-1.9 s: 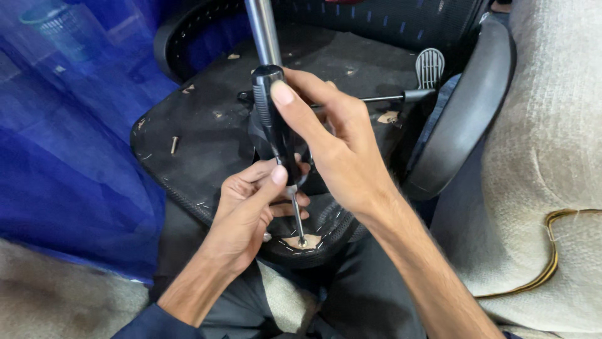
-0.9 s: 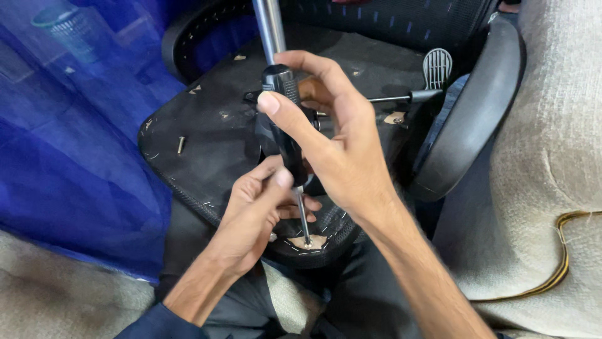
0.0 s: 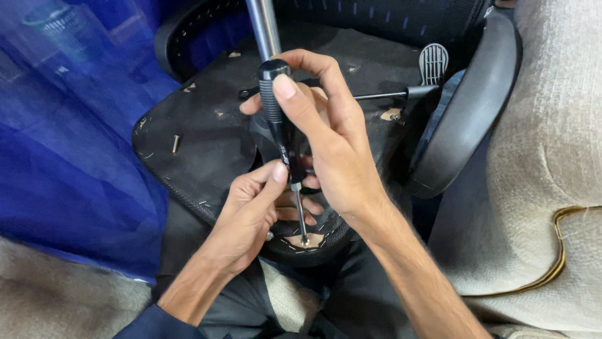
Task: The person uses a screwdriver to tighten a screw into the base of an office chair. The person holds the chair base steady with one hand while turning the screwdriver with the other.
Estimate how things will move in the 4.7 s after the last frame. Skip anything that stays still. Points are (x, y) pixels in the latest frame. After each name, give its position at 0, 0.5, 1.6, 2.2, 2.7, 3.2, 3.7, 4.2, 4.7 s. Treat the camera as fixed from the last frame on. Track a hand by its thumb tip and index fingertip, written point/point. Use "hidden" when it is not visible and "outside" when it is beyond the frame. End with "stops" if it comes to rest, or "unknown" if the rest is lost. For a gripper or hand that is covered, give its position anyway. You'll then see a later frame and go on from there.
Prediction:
black-handled screwdriver: (286, 146) (287, 147) (291, 148) (291, 146) (289, 142) (282, 145) (292, 148) (297, 146) (298, 143)
left hand: (282, 164)/(314, 167) (275, 163)/(307, 170) (302, 177)/(305, 166) (286, 167)/(306, 159) (277, 157)/(311, 159) (299, 170)/(299, 160) (294, 171)/(307, 153) (288, 156)/(317, 156) (281, 155)/(315, 156)
right hand: (288, 88)/(275, 64) (278, 94)/(283, 49) (269, 98)/(266, 60) (259, 93)/(258, 55) (290, 81)/(273, 56) (272, 87)/(262, 48) (279, 80)/(263, 65) (313, 67)/(276, 62) (308, 69)/(273, 47)

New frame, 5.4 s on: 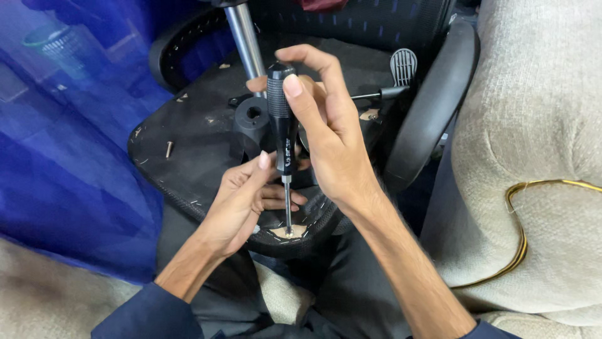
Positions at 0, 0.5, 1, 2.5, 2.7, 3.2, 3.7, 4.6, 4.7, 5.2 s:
black-handled screwdriver: (285, 141) (286, 143) (279, 139) (274, 140) (271, 140) (267, 141) (269, 143) (272, 135) stops
left hand: (264, 157)/(294, 162) (287, 169)/(294, 167) (277, 160)/(290, 165) (283, 167)/(277, 164) (275, 160)/(290, 153) (277, 161)/(287, 153) (288, 166)/(268, 166) (262, 155)/(273, 138) (266, 154)/(280, 136) (274, 153)/(289, 149)
right hand: (293, 86)/(280, 56) (270, 101)/(273, 71) (279, 94)/(267, 67) (253, 93)/(249, 62) (267, 87)/(249, 65) (250, 100)/(239, 56) (250, 100)/(247, 67) (272, 78)/(245, 49) (276, 75)/(250, 56) (271, 80)/(247, 56)

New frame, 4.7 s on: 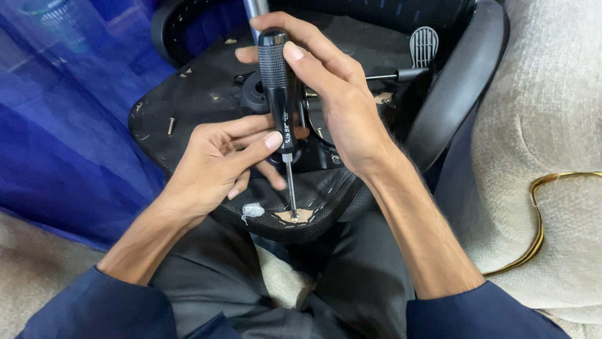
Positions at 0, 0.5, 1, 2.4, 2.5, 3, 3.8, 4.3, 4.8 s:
left hand: (275, 136)/(290, 118) (284, 136)/(300, 132) (292, 137)/(278, 140) (274, 132)/(288, 121) (270, 140)/(284, 126) (282, 132)/(288, 147) (288, 143)/(281, 145) (275, 137)/(279, 130) (280, 130)/(289, 148)
right hand: (291, 45)/(262, 26) (285, 52)/(259, 26) (266, 56)/(255, 24) (271, 52)/(254, 25) (287, 52)/(261, 26) (282, 50)/(256, 26) (267, 37)/(231, 34) (284, 46)/(251, 30) (280, 48)/(251, 31)

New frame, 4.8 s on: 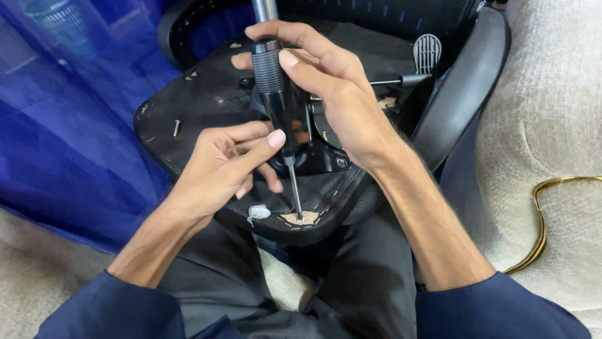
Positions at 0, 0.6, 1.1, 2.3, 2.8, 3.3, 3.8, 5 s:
left hand: (283, 133)/(291, 151) (282, 135)/(298, 137) (280, 132)/(293, 136) (275, 147)/(294, 145) (285, 151)/(293, 149) (290, 148)/(282, 154) (293, 149)/(285, 147) (283, 146)/(294, 147)
right hand: (286, 53)/(257, 37) (285, 48)/(258, 33) (277, 47)/(260, 32) (275, 51)/(248, 37) (254, 53)/(244, 33) (255, 67)/(243, 49) (246, 71)/(241, 51) (244, 65)/(236, 42)

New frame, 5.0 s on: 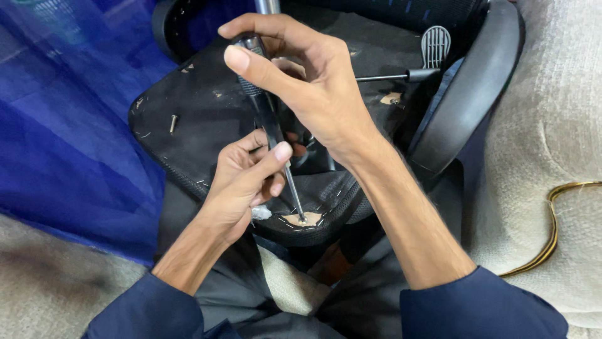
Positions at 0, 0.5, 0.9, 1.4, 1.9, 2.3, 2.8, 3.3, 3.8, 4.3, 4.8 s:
left hand: (285, 142)/(296, 142) (291, 147)/(292, 152) (271, 134)/(300, 143) (267, 137)/(300, 137) (271, 142)/(301, 136) (288, 147)/(300, 146) (283, 144)/(297, 148) (283, 143)/(290, 135) (280, 148)/(293, 143) (274, 138)/(301, 143) (272, 141)/(301, 140)
right hand: (243, 57)/(233, 30) (250, 57)/(235, 28) (264, 53)/(243, 28) (272, 49)/(247, 26) (256, 41)/(235, 27) (260, 55)/(250, 45) (258, 51)/(244, 35) (264, 37)/(233, 35) (266, 45)/(241, 42) (265, 40)/(242, 38) (267, 51)/(245, 32)

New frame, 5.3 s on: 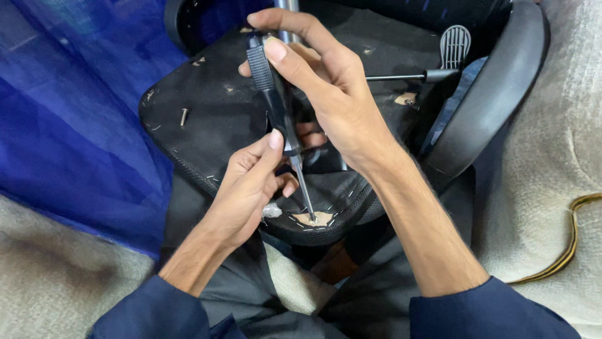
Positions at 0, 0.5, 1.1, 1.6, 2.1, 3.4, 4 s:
black-handled screwdriver: (281, 119) (284, 120) (290, 119) (290, 123) (298, 119) (296, 114) (295, 115)
left hand: (276, 135)/(308, 136) (275, 136)/(305, 136) (282, 138)/(315, 147) (302, 143)/(312, 147) (307, 148)/(309, 146) (286, 136)/(318, 131) (283, 135)/(319, 131)
right hand: (276, 55)/(256, 26) (264, 58)/(253, 37) (278, 47)/(260, 36) (274, 62)/(267, 41) (301, 34)/(269, 35) (309, 35)/(272, 33) (301, 25)/(262, 28)

